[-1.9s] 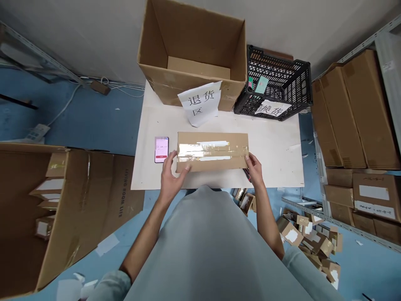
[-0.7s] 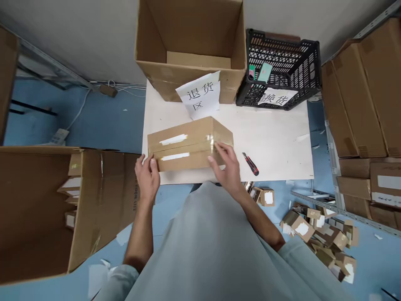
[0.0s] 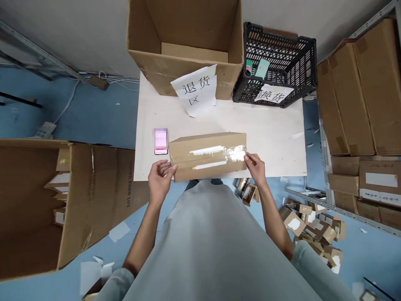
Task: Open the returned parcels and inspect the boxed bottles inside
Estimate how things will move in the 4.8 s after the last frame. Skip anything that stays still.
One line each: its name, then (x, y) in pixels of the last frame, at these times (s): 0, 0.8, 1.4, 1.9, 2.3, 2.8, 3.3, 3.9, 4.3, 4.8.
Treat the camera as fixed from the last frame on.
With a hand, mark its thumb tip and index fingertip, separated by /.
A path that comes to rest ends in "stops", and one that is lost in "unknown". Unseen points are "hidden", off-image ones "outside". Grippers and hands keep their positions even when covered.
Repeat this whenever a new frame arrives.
taped cardboard parcel: (208, 156) (201, 155) (216, 151) (237, 143) (238, 143) (251, 146) (247, 145) (246, 143) (247, 144) (248, 145)
red and black utility knife: hidden hidden hidden (252, 166) (262, 156) (274, 138) (235, 147) (233, 145) (275, 141) (290, 142)
left hand: (177, 166)/(169, 161) (167, 157)/(168, 153) (189, 156)/(186, 150) (215, 145)/(208, 142) (217, 145)/(206, 138) (226, 150)/(223, 145) (224, 150)/(223, 143) stops
right hand: (245, 157)/(243, 154) (239, 155)/(238, 151) (252, 152)/(249, 147) (255, 160)/(257, 157) (260, 157)/(261, 158) (275, 143)/(270, 135) (246, 148)/(234, 142) (241, 148)/(231, 142) (276, 142)/(268, 139) (289, 142)/(285, 141)

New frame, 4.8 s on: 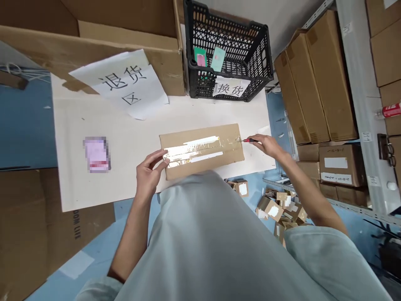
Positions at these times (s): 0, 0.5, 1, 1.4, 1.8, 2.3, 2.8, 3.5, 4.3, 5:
taped cardboard parcel: (202, 151) (181, 150) (204, 138) (214, 138) (210, 140) (203, 139) (199, 141) (209, 139) (180, 155) (173, 154)
red and black utility knife: (252, 140) (230, 146) (245, 127) (256, 119) (209, 161) (192, 161) (188, 162) (259, 131) (231, 158) (220, 151)
right hand: (249, 142)/(247, 140) (229, 147)/(227, 148) (243, 130)/(239, 126) (253, 123)/(252, 114) (208, 169)/(204, 151) (193, 168)/(188, 152) (193, 175)/(189, 157) (254, 133)/(254, 132) (231, 165)/(231, 151) (220, 166)/(219, 147)

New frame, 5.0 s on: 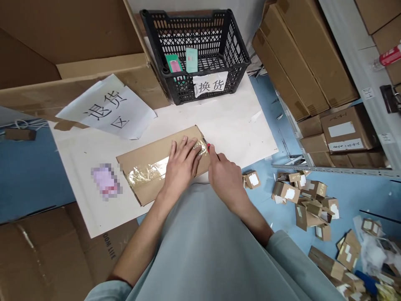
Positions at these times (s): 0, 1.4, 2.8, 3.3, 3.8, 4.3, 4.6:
taped cardboard parcel: (164, 165) (145, 175) (202, 148) (201, 148) (203, 148) (203, 146) (195, 148)
red and black utility knife: (209, 150) hidden (195, 155) (184, 158) (233, 131) (249, 123) (239, 130)
left hand: (200, 156)/(204, 148) (146, 182)/(145, 163) (179, 168)/(173, 158) (178, 168)/(173, 157) (177, 166)/(172, 157) (176, 163)/(171, 154) (162, 171)/(156, 162)

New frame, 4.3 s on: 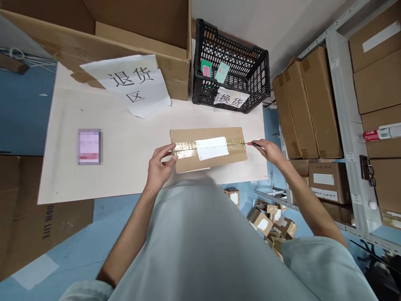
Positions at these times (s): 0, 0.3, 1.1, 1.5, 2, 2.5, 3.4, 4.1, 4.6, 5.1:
taped cardboard parcel: (209, 149) (199, 148) (201, 145) (204, 146) (199, 149) (192, 149) (193, 151) (202, 153) (202, 150) (192, 150)
red and black utility knife: (254, 145) (243, 147) (240, 136) (243, 134) (199, 164) (185, 174) (184, 181) (188, 189) (249, 143) (230, 157)
left hand: (178, 155)/(176, 145) (161, 157)/(158, 147) (176, 162)/(173, 157) (161, 152)/(163, 148) (175, 140)/(175, 134) (172, 149)/(175, 139) (170, 148)/(176, 140) (175, 150)/(175, 139) (181, 193)/(150, 152) (172, 151)/(144, 126)
right hand: (256, 146)/(252, 143) (242, 149)/(240, 148) (238, 140)/(237, 134) (242, 138)/(242, 130) (194, 172)/(195, 153) (180, 180)/(175, 162) (186, 196)/(179, 174) (193, 207)/(180, 187) (248, 147)/(252, 136) (231, 163)/(234, 150)

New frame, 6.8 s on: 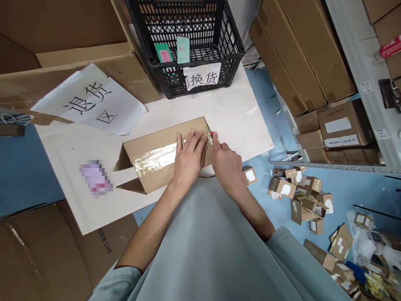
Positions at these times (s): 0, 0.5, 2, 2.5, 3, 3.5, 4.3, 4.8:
taped cardboard parcel: (169, 156) (171, 154) (198, 136) (184, 142) (165, 152) (168, 157) (169, 151) (172, 152)
red and black utility knife: (212, 136) (220, 154) (238, 150) stops
left hand: (205, 147)/(210, 137) (206, 147)/(211, 136) (146, 168)/(157, 165) unknown
right hand: (218, 155)/(214, 135) (229, 170)/(223, 153) (226, 125)/(228, 117) (223, 131)/(221, 126) (202, 138)/(198, 129) (183, 115)/(188, 106) (165, 164)/(163, 162) (169, 165)/(170, 162)

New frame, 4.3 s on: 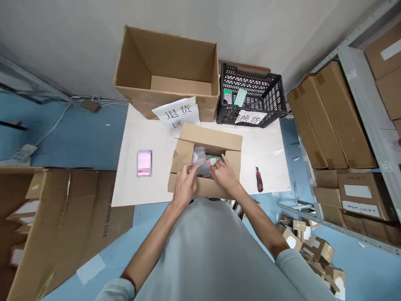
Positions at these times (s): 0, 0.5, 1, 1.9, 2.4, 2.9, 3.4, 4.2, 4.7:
taped cardboard parcel: (207, 161) (208, 163) (204, 163) (192, 157) (192, 159) (201, 164) stops
green and pink bottle box: (214, 161) (214, 161) (214, 161) (207, 156) (221, 156) (209, 147) (209, 151) (210, 156) (226, 176)
left hand: (194, 176)/(199, 160) (203, 178)/(202, 178) (175, 172)/(171, 161) (217, 164)/(220, 158) (220, 162)/(223, 153) (202, 135)/(191, 129) (191, 153)/(185, 143) (204, 177)/(193, 157) (213, 163)/(216, 148)
right hand: (210, 171)/(208, 169) (212, 172)/(212, 171) (227, 190)/(235, 170) (226, 178)/(229, 171) (225, 181)/(230, 170) (226, 169)/(235, 152) (240, 150)/(237, 141) unknown

